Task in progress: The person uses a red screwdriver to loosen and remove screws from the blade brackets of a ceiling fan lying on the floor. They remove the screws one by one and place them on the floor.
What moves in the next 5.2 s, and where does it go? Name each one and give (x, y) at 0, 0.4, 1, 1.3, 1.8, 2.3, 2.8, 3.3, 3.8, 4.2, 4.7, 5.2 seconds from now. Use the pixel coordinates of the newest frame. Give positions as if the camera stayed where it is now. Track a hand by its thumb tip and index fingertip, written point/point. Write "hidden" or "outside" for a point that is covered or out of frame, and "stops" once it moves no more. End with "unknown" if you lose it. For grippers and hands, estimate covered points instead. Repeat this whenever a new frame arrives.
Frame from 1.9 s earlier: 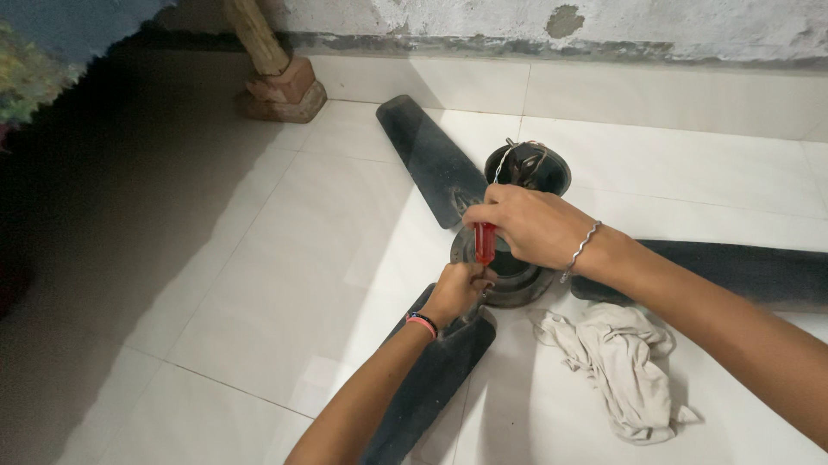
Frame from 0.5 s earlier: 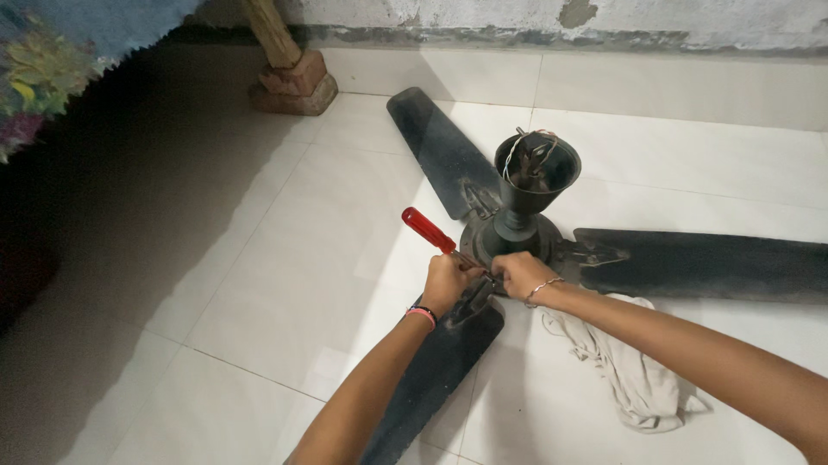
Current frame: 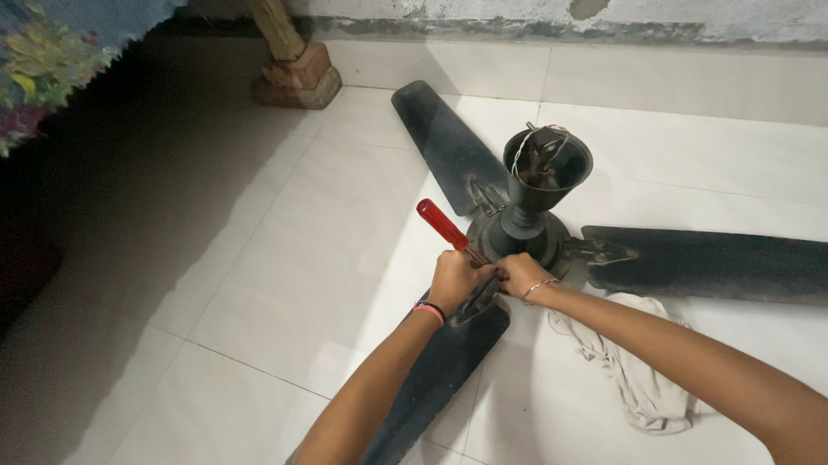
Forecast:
red-handled screwdriver: (457, 239) (458, 238) (468, 246) (483, 257) (517, 287) (469, 239) (471, 227) (477, 228) stops
small metal screw: (499, 273) (502, 274) (547, 334) (553, 354) (558, 361) stops
left hand: (489, 268)/(479, 268) (491, 265)/(479, 268) (498, 280)/(484, 279) (510, 293)/(502, 286) (536, 333)/(529, 328) (479, 276)/(473, 269) (478, 261)/(472, 252) (485, 259)/(477, 257) (485, 262)/(478, 258) (484, 261)/(478, 261) (483, 259)/(481, 258) (481, 259)/(484, 258)
right hand: (501, 281)/(497, 271) (510, 283)/(504, 278) (555, 322)/(547, 327) (562, 344)/(555, 350) (560, 359)/(557, 353) (507, 248)/(503, 231) (470, 219)/(458, 182) (483, 208)/(456, 187) (483, 211)/(459, 189) stops

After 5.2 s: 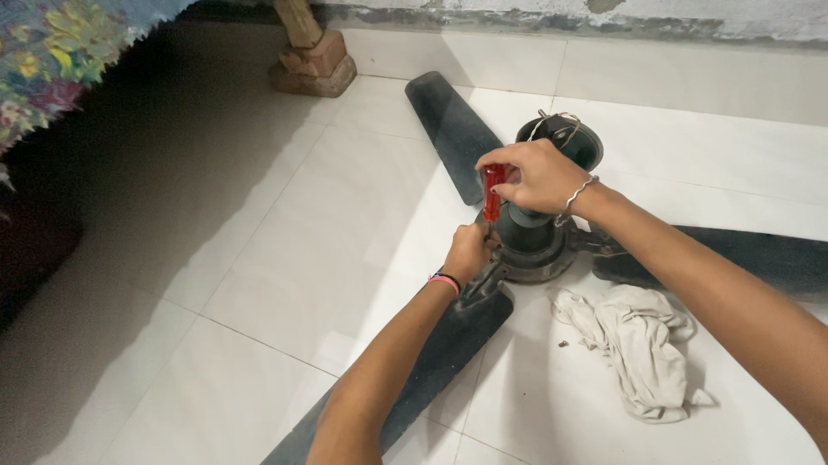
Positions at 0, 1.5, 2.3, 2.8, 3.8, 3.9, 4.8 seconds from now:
left hand: (492, 242)/(495, 241) (493, 246)/(497, 245) (513, 277)/(483, 241) (498, 326)/(476, 260) (498, 326)/(476, 259) (499, 325)/(477, 259) (486, 269)/(482, 246)
right hand: (500, 192)/(481, 168) (474, 199)/(472, 188) (492, 185)/(510, 176) (492, 187)/(512, 178) (502, 195)/(491, 186) (497, 196)/(489, 173) (501, 189)/(505, 174)

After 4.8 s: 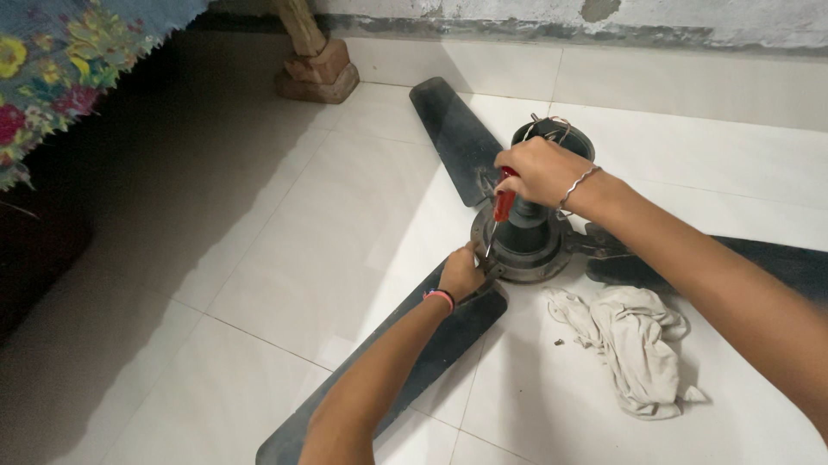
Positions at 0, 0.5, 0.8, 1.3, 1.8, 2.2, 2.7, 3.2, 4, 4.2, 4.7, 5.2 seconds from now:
left hand: (487, 269)/(483, 247) (494, 243)/(500, 240) (491, 244)/(498, 241) (507, 305)/(470, 254) (500, 314)/(474, 255) (502, 315)/(473, 255) (498, 312)/(473, 252) (496, 314)/(474, 253) stops
right hand: (500, 190)/(504, 175) (494, 195)/(495, 188) (482, 197)/(500, 180) (485, 189)/(509, 176) (494, 193)/(487, 180) (486, 192)/(498, 179) (497, 200)/(484, 199) (490, 194)/(506, 186) (502, 195)/(487, 183) (489, 192)/(503, 173) (494, 205)/(484, 200) (485, 196)/(502, 177)

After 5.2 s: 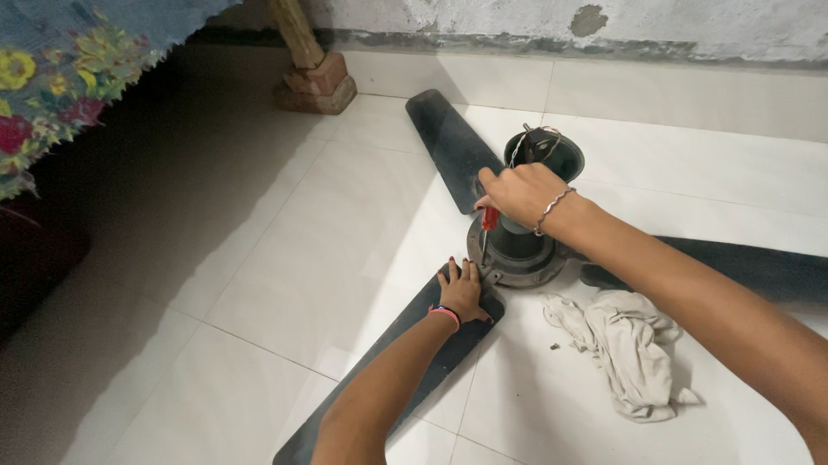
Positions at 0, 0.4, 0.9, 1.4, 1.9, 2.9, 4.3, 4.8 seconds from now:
right hand: (481, 205)/(497, 186) (488, 209)/(477, 205) (490, 207)/(496, 196) (499, 211)/(484, 207) (491, 215)/(495, 195) (485, 225)/(477, 212) (487, 196)/(490, 182) (474, 194)/(498, 178)

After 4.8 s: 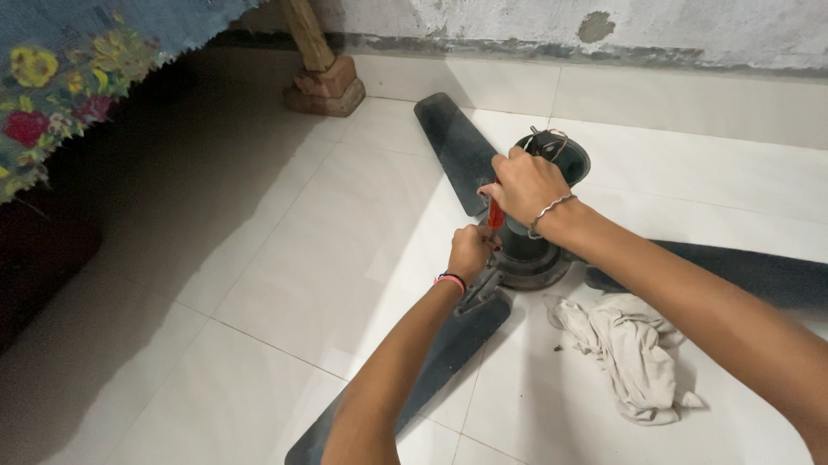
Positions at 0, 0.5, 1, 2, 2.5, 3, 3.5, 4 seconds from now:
right hand: (483, 194)/(506, 179) (494, 192)/(491, 176) (492, 195)/(498, 183) (502, 194)/(498, 185) (497, 195)/(493, 182) (491, 189)/(490, 173) (490, 191)/(497, 175) (493, 194)/(498, 173)

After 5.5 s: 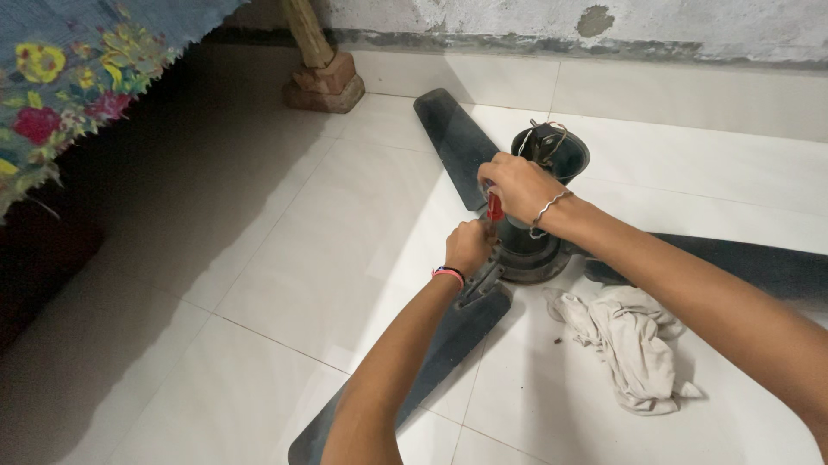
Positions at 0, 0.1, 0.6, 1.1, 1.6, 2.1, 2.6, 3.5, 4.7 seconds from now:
red-handled screwdriver: (494, 212) (492, 211) (491, 212) (492, 214) (490, 215) (487, 214) (491, 215) (488, 215) (461, 208)
left hand: (494, 238)/(494, 236) (494, 238)/(491, 235) (492, 241)/(487, 235) (495, 241)/(485, 238) (488, 239)/(487, 236) (486, 240)/(487, 238) (493, 243)/(485, 236) (493, 234)/(486, 237) (484, 236)/(476, 236)
right hand: (489, 192)/(482, 179) (488, 189)/(480, 167) (490, 186)/(487, 175) (486, 192)/(497, 178) (492, 198)/(481, 178) (499, 198)/(474, 193) (493, 195)/(486, 187) (497, 200)/(468, 187) (513, 260)/(499, 251)

